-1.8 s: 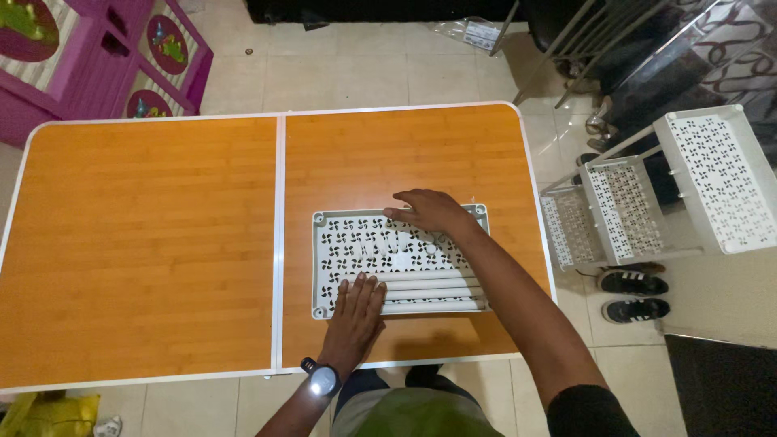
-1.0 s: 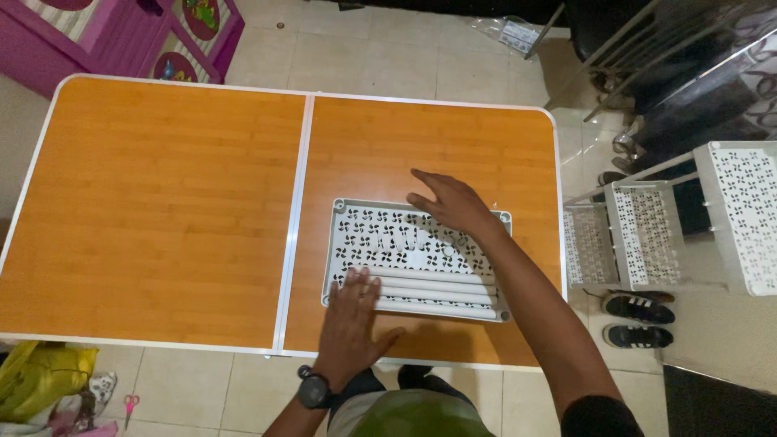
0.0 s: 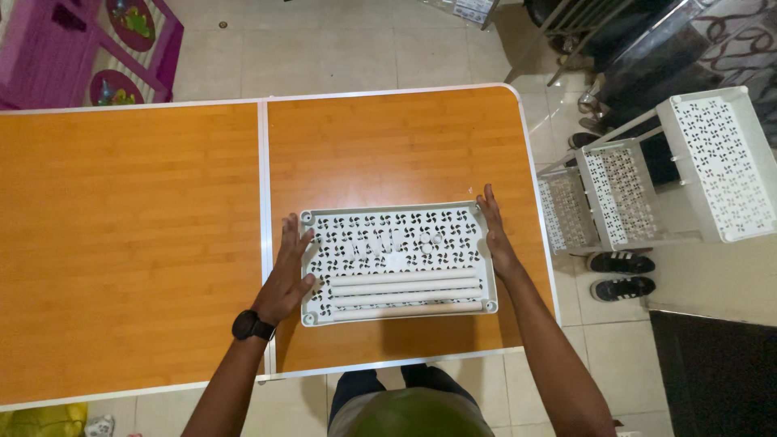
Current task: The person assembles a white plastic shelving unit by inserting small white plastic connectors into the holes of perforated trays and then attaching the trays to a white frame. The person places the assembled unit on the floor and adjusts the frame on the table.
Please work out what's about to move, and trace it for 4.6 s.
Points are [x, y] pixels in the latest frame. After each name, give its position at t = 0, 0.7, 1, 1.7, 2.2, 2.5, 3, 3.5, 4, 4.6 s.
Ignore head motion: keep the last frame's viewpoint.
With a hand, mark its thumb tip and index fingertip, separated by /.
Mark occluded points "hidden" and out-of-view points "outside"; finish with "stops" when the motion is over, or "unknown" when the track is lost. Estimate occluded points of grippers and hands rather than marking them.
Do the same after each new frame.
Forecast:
stack of white perforated trays with rods and clips: [397, 263] [401, 271] [400, 275] stops
left hand: [314, 271]/[301, 225] [298, 289]/[279, 235] [290, 303]/[289, 254] [314, 309]/[331, 291] [314, 302]/[312, 294] unknown
right hand: [491, 233]/[479, 195] [519, 265]/[501, 217] [518, 284]/[514, 234] [519, 299]/[472, 276] [519, 293]/[480, 272] [516, 291]/[481, 272] [509, 293]/[477, 276] [497, 286]/[473, 266] [514, 287]/[500, 262] [514, 283]/[500, 253]

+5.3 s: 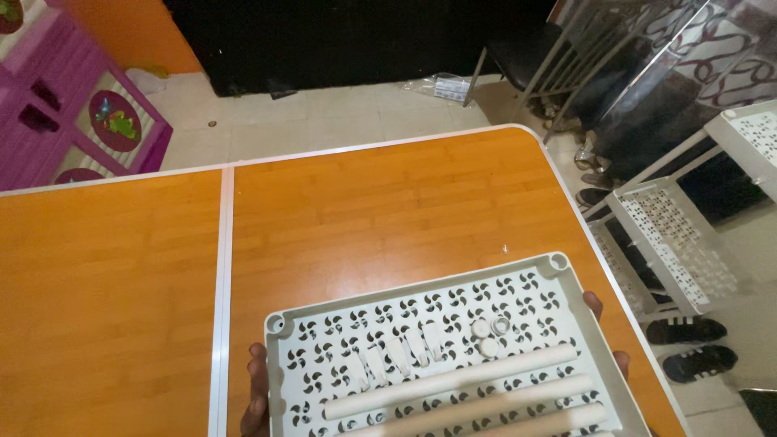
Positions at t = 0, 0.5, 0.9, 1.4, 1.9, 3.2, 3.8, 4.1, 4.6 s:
stack of white perforated trays with rods and clips: [484, 387] [555, 412] outside outside outside outside outside outside outside

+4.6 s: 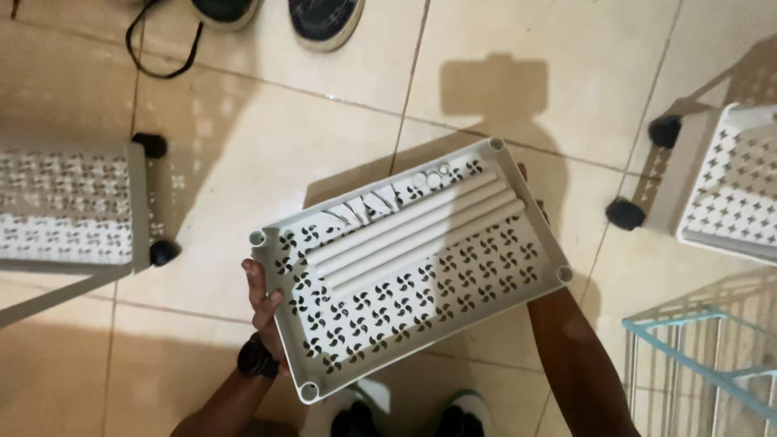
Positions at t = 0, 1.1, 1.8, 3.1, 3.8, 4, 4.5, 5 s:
stack of white perforated trays with rods and clips: [408, 267] [391, 262] [391, 216] [379, 248] [390, 250] [391, 248] [389, 250] [378, 262]
left hand: [283, 364]/[284, 291] [284, 310]/[291, 287] [291, 236]/[293, 219] [276, 332]/[267, 320] [342, 329]/[354, 315] [339, 329]/[357, 316] [333, 342]/[356, 357] [278, 304]/[256, 283]

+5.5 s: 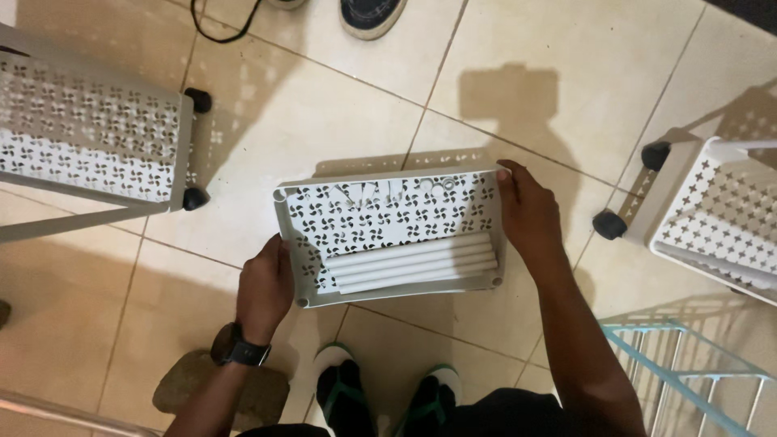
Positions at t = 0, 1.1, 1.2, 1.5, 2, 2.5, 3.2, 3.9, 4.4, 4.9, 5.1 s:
stack of white perforated trays with rods and clips: [393, 235] [396, 236] [396, 236] [396, 238] [396, 236] [381, 237] [383, 240] [386, 245] [416, 230] [516, 226] [525, 224]
left hand: [286, 247]/[290, 242] [293, 245]/[268, 196] [294, 241]/[270, 201] [271, 218]/[276, 206] [280, 218]/[317, 216] [265, 224]/[297, 216] [360, 257]/[321, 199] [263, 229]/[247, 213] [308, 207]/[334, 202] [457, 176]/[455, 162] [523, 227]/[515, 150]
right hand: [502, 173]/[502, 166] [507, 171]/[506, 174] [508, 172]/[506, 170] [540, 171]/[502, 160] [520, 183]/[483, 187] [512, 181]/[470, 187] [396, 225]/[421, 170] [397, 216]/[414, 164] [428, 234]/[444, 181] [558, 223]/[602, 180] [578, 234]/[634, 191]

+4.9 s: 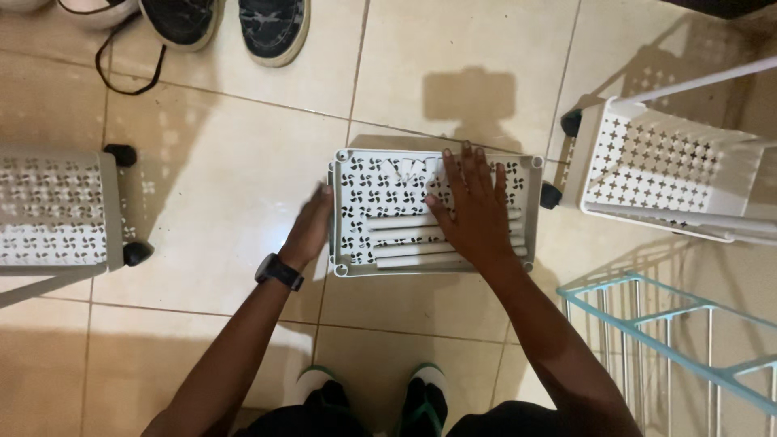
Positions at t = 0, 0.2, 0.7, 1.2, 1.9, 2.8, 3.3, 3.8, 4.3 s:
stack of white perforated trays with rods and clips: [433, 214] [438, 209] [317, 250] stops
white four-tier shelving cart with hooks: [58, 216] [58, 216] [58, 216] [58, 216] [58, 216] outside hidden hidden hidden
left hand: [330, 185]/[336, 174] [392, 210]/[358, 148] [419, 242]/[393, 166] [148, 376]/outside unknown
right hand: [428, 197]/[448, 151] [444, 202]/[471, 151] [434, 228]/[468, 169] [213, 312]/[199, 192] unknown

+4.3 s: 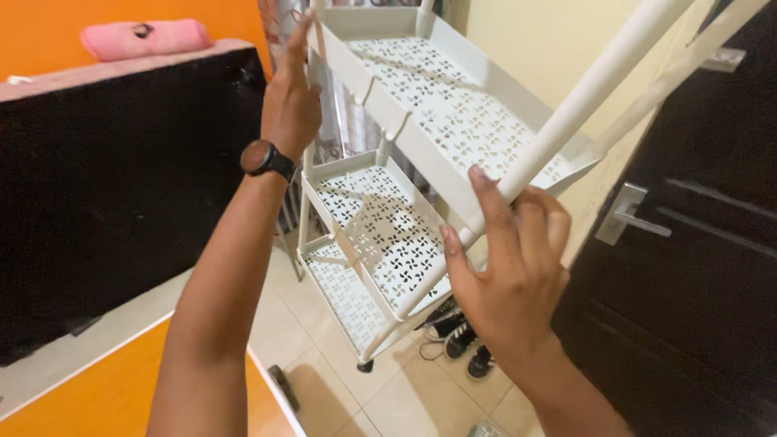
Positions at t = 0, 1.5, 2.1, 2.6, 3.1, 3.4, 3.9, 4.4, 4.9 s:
white four-tier shelving cart with hooks: [419, 158] outside outside outside outside outside outside outside outside
left hand: [312, 86]/[304, 23] outside outside outside outside outside outside outside outside
right hand: [446, 231]/[477, 173] outside outside outside outside outside outside outside outside

